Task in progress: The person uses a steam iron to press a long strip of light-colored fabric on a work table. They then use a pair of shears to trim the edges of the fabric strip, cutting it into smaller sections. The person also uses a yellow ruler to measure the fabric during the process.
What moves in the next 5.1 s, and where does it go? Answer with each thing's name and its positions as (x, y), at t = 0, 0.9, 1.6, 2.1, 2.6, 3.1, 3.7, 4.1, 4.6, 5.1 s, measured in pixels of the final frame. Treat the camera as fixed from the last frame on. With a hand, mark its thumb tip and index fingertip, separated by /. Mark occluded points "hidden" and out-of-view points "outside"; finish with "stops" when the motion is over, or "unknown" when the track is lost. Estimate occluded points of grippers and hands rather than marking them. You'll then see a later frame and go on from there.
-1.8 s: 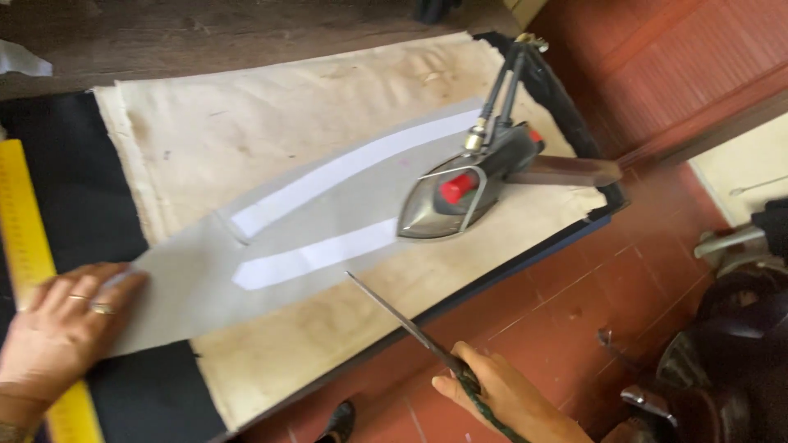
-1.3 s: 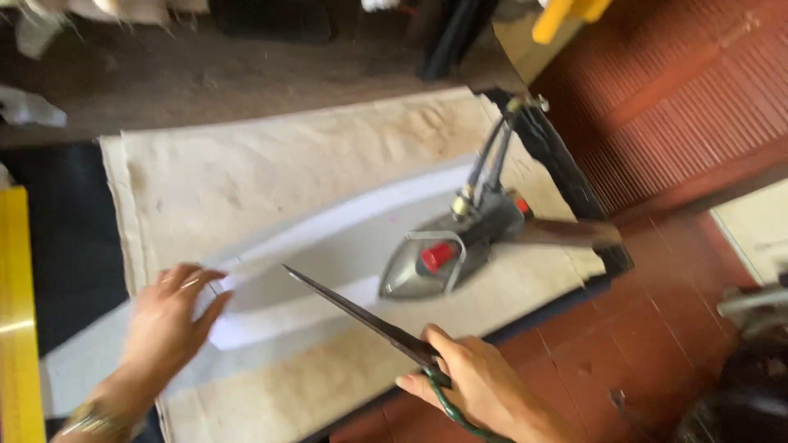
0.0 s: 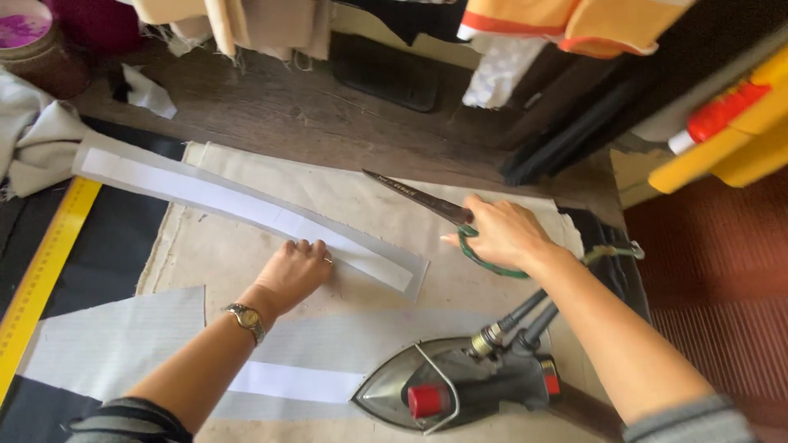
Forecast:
green-handled tailor's shears: (453, 214) (401, 203) stops
long grey fabric strip with white interfacing: (252, 210) (251, 210) (219, 262) (134, 245) stops
steam iron with red knob: (449, 385) (449, 385) (453, 385) (454, 386) (455, 385) (449, 385) (355, 392) stops
dark wooden block: (591, 416) (591, 416) (591, 416) (591, 416) (591, 416) (591, 416) (591, 416) (591, 416) (558, 394) (520, 380)
left hand: (302, 266)/(316, 257) (341, 272)/(356, 261) (132, 265)/(145, 256) (206, 406)/(218, 379) (198, 408)/(207, 378) (193, 406)/(202, 377) (177, 403)/(188, 373) (176, 403)/(188, 374) (172, 395)/(181, 365) (169, 396)/(180, 367)
right hand: (442, 240)/(471, 221) (415, 254)/(421, 239) (450, 416)/(468, 389) (462, 407)/(473, 388) (460, 408)/(473, 392) (449, 410)/(463, 394) (353, 414)/(365, 393) (523, 374)/(527, 349) (580, 430)/(589, 391) (512, 402)/(508, 360)

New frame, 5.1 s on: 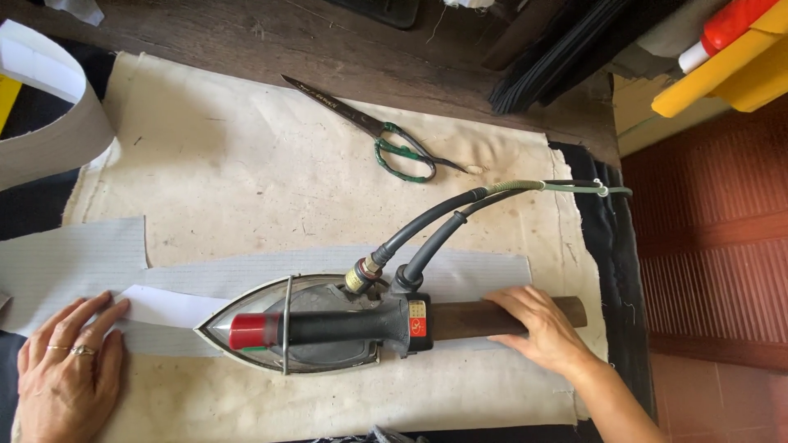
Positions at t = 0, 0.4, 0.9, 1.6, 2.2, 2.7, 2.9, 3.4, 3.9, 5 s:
dark wooden block: (499, 317) (500, 320) (501, 320) (500, 320) (513, 319) (519, 297) (518, 294) (503, 325) (503, 314) (507, 348)
right hand: (490, 341)/(488, 298) (495, 339)/(481, 304) (496, 341)/(482, 305) (500, 342)/(485, 305) (520, 342)/(504, 305) (533, 311)/(517, 277) (513, 319)/(502, 272) (483, 348)/(475, 305) (503, 338)/(491, 298) (484, 189)/(474, 164)

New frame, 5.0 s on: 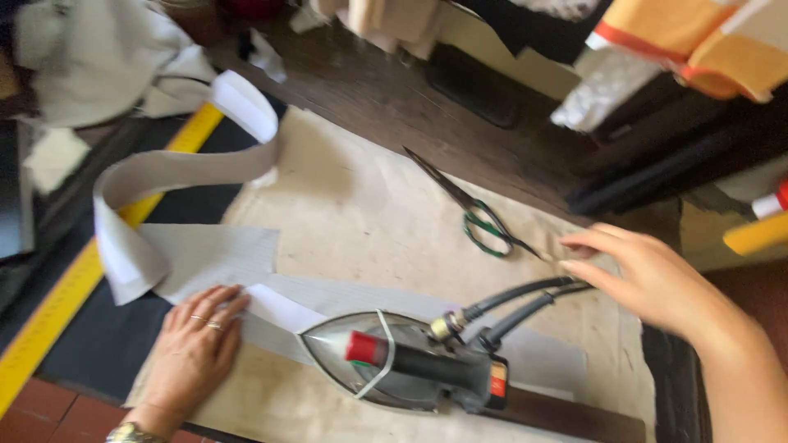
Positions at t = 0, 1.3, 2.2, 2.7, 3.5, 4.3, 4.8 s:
green-handled tailor's shears: (463, 201) (450, 176) (268, 221) (274, 237) (244, 188) (258, 187) (255, 194)
long grey fabric strip with white interfacing: (172, 170) (228, 196) (128, 123) (114, 121) (104, 148) (122, 139) (178, 131)
left hand: (238, 325)/(246, 300) (78, 196)/(73, 197) (102, 76)/(94, 31) (120, 47)/(114, 6) (151, 82)/(134, 35) (197, 85)/(184, 42) (121, 52)/(133, 26)
right hand: (572, 270)/(563, 248) (477, 206)/(483, 185) (229, 251)/(238, 257) (257, 277)/(251, 259) (216, 215)/(223, 219) (234, 200)/(226, 229) (243, 215)/(232, 228)

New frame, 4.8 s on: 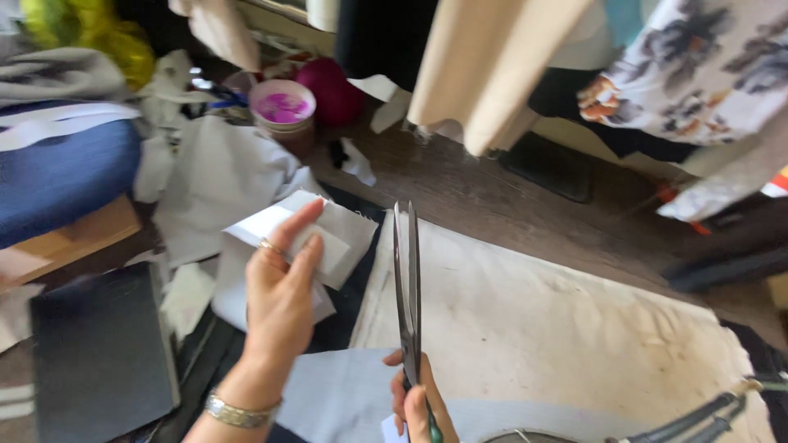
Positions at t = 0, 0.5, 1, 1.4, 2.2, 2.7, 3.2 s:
green-handled tailor's shears: (410, 335) (349, 361) (347, 379) (350, 357) (352, 365) (355, 359) hidden
long grey fabric strip with white interfacing: (277, 240) (226, 275) (197, 252) (244, 285) stops
left hand: (316, 235)/(318, 204) (237, 271)/(227, 219) (209, 258)/(159, 184) (268, 311)/(233, 232) (264, 320)/(225, 237) (266, 319)/(228, 236) (271, 318)/(234, 237)
right hand: (420, 372)/(384, 368) (371, 411)/(343, 399) (359, 410)/(347, 430) (373, 421)/(342, 408) (367, 417)/(357, 429) (368, 418)/(369, 436) unknown

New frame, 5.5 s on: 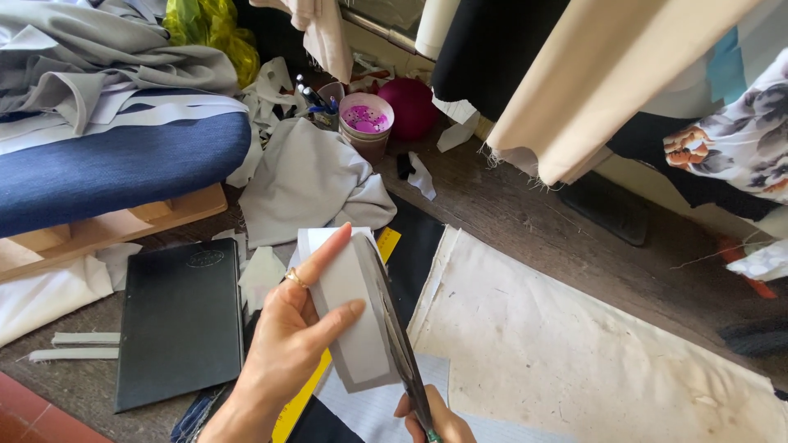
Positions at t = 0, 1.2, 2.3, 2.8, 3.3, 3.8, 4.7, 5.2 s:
green-handled tailor's shears: (405, 363) hidden (410, 362) (408, 360) (409, 365) (429, 397) (479, 414) (488, 397)
long grey fabric strip with white interfacing: (347, 289) (346, 294) (354, 301) (354, 301) (342, 279) (357, 292) (387, 317) (390, 314)
left hand: (361, 302)/(348, 231) (358, 303)/(345, 240) (373, 324)/(345, 233) (364, 309)/(344, 236) (351, 287)/(345, 212) (357, 280)/(359, 227) (384, 293)/(384, 228) (387, 310)/(372, 236)

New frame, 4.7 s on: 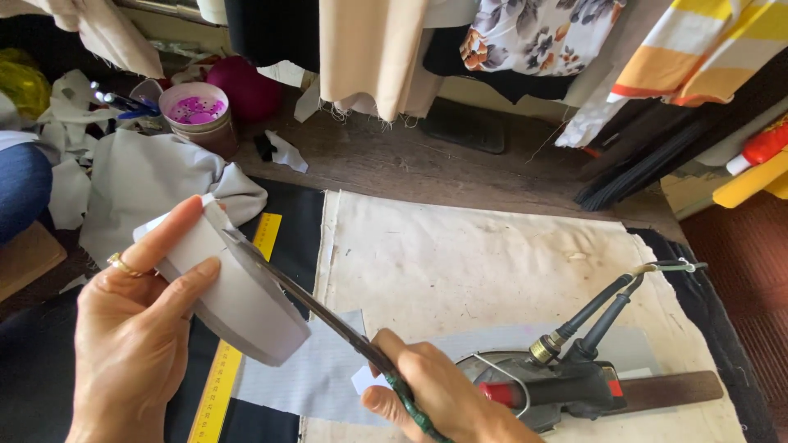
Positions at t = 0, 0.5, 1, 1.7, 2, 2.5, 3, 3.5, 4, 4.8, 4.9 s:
green-handled tailor's shears: (348, 335) (343, 315) (334, 312) (340, 365) (347, 376) (357, 341) (342, 351) (351, 358) (352, 356) (365, 373) (364, 373)
long grey fabric strip with white interfacing: (232, 285) (234, 282) (219, 284) (235, 326) (251, 336) (249, 321) (248, 328) (252, 325) (253, 325) (255, 341) (253, 341)
left hand: (214, 264)/(196, 202) (225, 278)/(187, 214) (241, 294)/(195, 242) (252, 339)/(224, 286) (273, 349)/(243, 293) (263, 334)/(218, 269) (257, 339)/(213, 278) (276, 343)/(227, 288) (279, 345)/(229, 291) (289, 368)/(240, 317) (288, 368)/(239, 317)
right hand: (363, 393)/(377, 381) (372, 374)/(364, 353) (370, 367)/(362, 344) (364, 412)/(362, 401) (372, 428)/(359, 391) (375, 416)/(398, 368) (368, 412)/(381, 387) (378, 393)/(366, 397) (381, 398)/(378, 400) (395, 417)/(395, 426) (395, 415)/(394, 426)

